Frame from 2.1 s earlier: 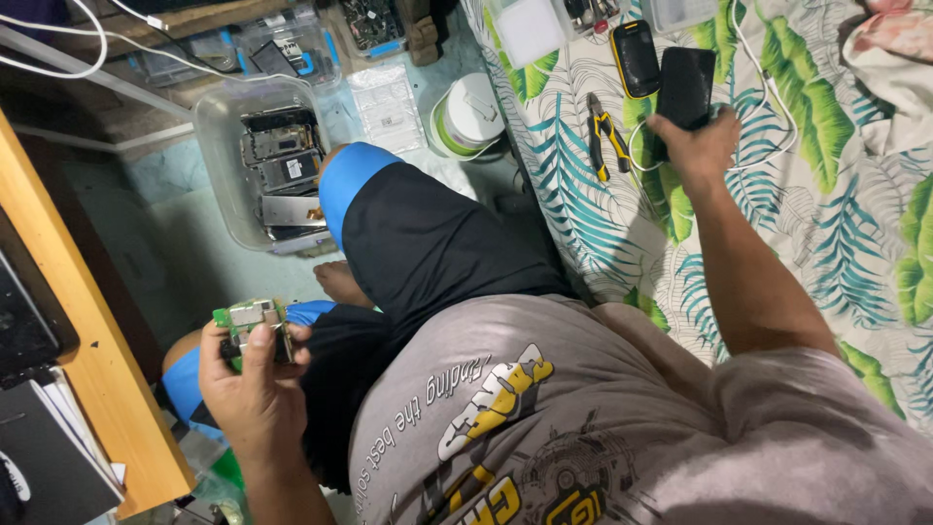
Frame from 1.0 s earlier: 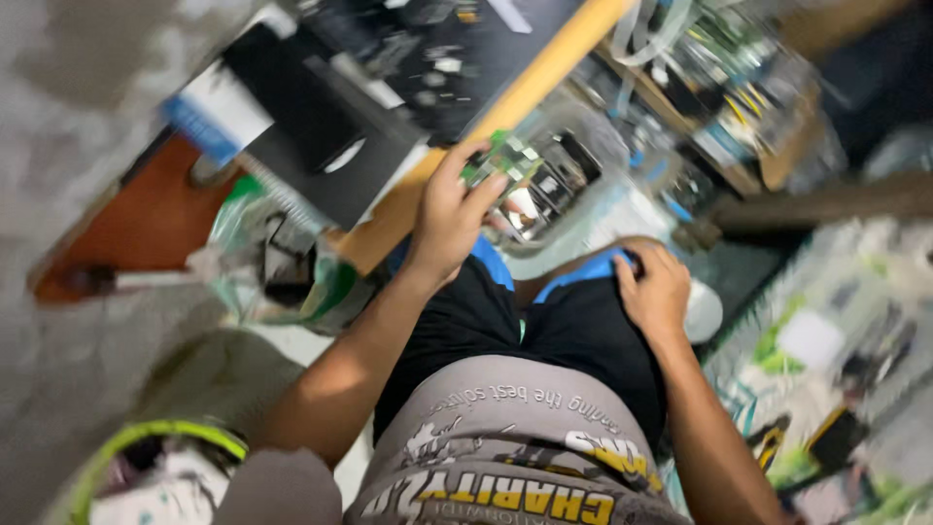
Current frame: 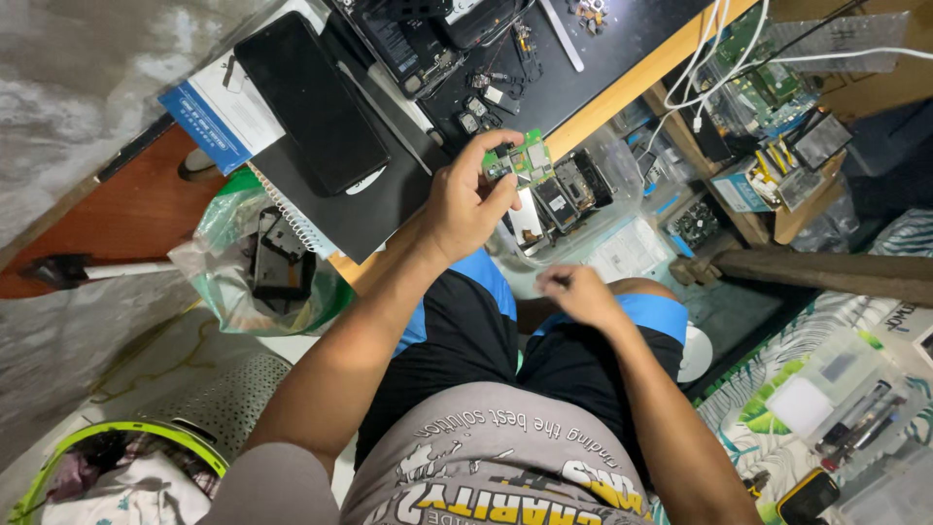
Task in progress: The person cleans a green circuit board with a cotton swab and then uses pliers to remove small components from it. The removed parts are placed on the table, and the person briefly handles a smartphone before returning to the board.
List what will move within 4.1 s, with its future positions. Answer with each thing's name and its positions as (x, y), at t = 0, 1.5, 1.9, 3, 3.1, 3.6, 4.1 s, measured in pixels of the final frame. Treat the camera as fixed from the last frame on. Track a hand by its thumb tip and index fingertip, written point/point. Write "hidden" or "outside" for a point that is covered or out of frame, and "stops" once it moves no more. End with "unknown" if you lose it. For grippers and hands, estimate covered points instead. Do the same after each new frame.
green circuit board: (518, 159) (529, 176) (527, 178) stops
left hand: (514, 177)/(520, 137) (524, 191)/(523, 155) (523, 194)/(523, 158) (529, 190)/(527, 177) (529, 192)/(526, 182) (523, 195)/(523, 196) (523, 195)/(526, 194)
right hand: (546, 282)/(544, 279) (540, 197)/(548, 184) (540, 198)/(549, 187) (544, 197)/(550, 192) (544, 198)/(547, 193) (544, 202)/(543, 200) (541, 201)/(542, 201)

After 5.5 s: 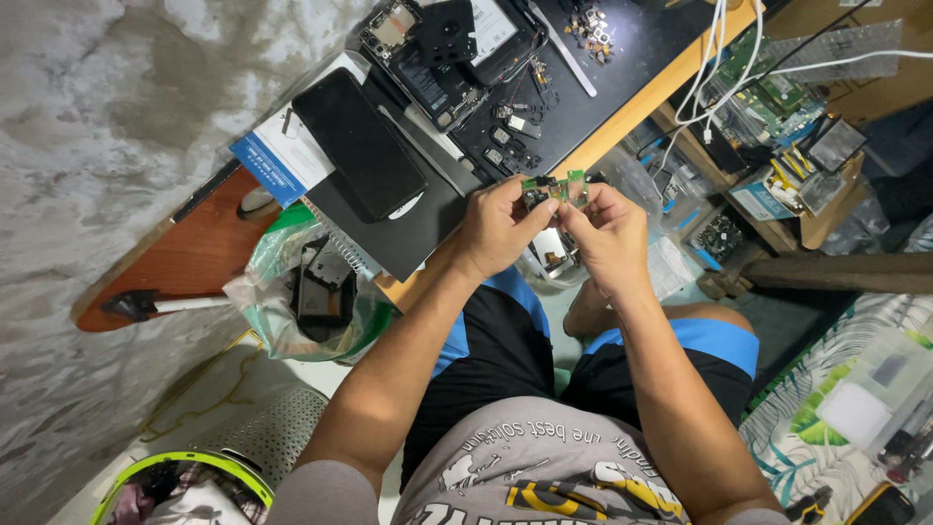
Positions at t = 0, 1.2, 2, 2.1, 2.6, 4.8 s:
left hand: (553, 200)/(539, 203) (549, 196)/(547, 193) (545, 197)/(545, 185) stops
right hand: (562, 203)/(563, 200) (562, 204)/(561, 200) (560, 196)/(558, 189) (557, 199)/(555, 189) (587, 225)/(600, 180) (685, 294)/(697, 287)

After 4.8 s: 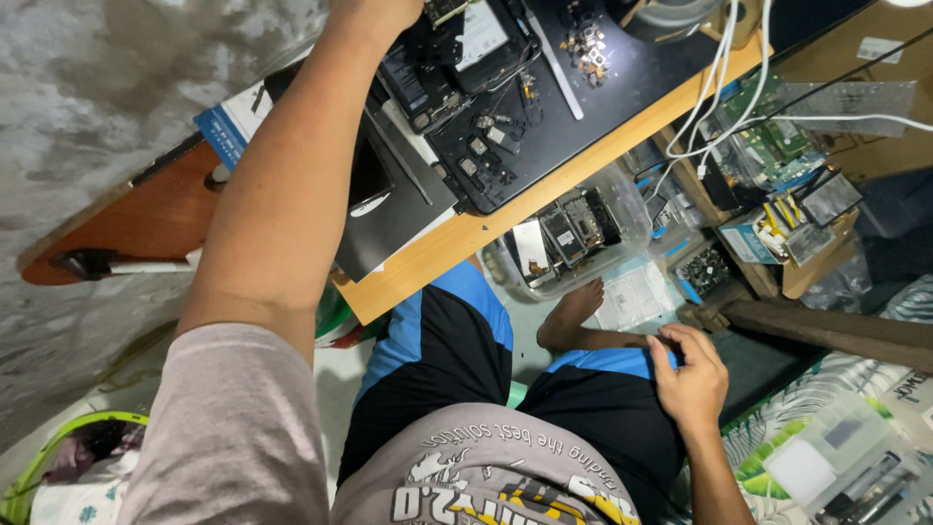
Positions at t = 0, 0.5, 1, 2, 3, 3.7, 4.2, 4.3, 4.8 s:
right hand: (653, 338)/(665, 332) (654, 337)/(667, 331) (654, 321)/(665, 322) (640, 119)/(654, 112) (619, 65)/(628, 59) (634, 67)/(643, 61) (617, 76)/(622, 68) (620, 73)/(625, 67) (582, 219)/(584, 196)

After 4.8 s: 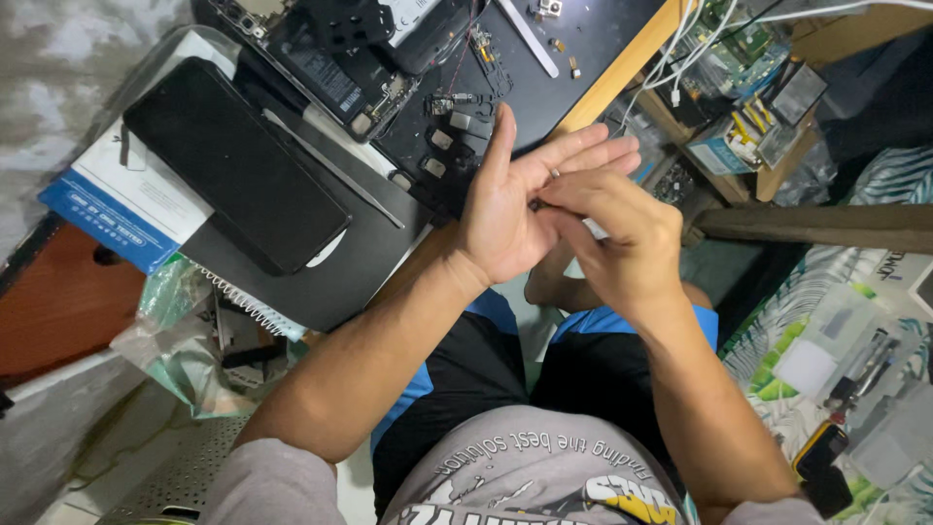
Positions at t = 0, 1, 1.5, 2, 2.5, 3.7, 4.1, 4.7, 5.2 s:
right hand: (554, 217)/(552, 192) (588, 205)/(585, 195) (577, 89)/(586, 63) (585, 156)/(590, 150) (577, 199)/(576, 187) (573, 72)/(578, 70) (566, 202)/(570, 188) (590, 58)/(591, 41) (551, 20)/(558, 7)

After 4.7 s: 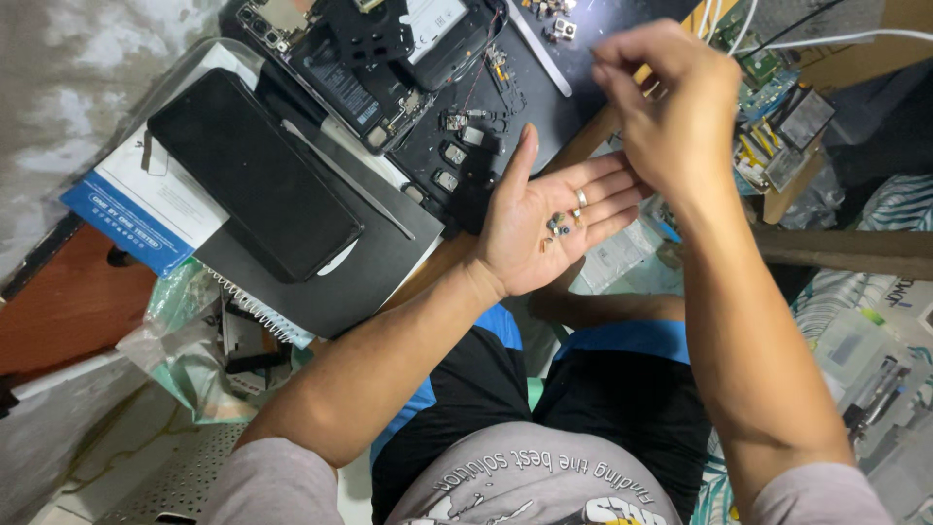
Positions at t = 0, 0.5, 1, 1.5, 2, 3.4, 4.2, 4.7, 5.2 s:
left hand: (522, 126)/(635, 157) (524, 125)/(633, 154) (516, 123)/(627, 149) (514, 119)/(630, 151) (505, 119)/(633, 141) (538, 133)/(637, 165) (537, 138)/(625, 161) stops
right hand: (611, 78)/(613, 62) (572, 40)/(580, 28) (581, 26)/(578, 22) (591, 212)/(592, 197) (571, 245)/(593, 191) (574, 250)/(554, 213) (547, 230)/(549, 213) (558, 230)/(555, 209) (556, 223)/(554, 205)

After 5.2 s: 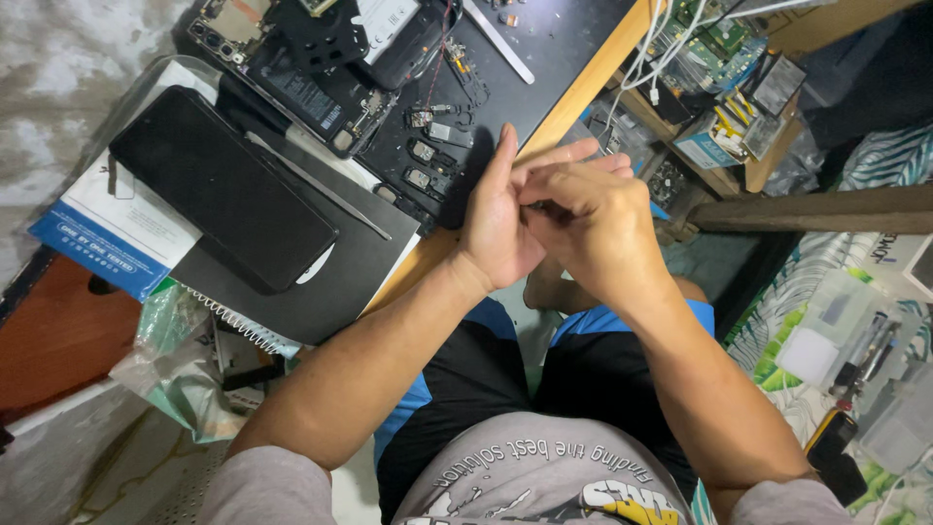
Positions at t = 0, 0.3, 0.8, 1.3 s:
left hand: (502, 126)/(596, 144) (500, 129)/(582, 147) (524, 134)/(588, 152) (526, 130)/(595, 150)
right hand: (534, 211)/(530, 193) (549, 180)/(543, 165) outside outside

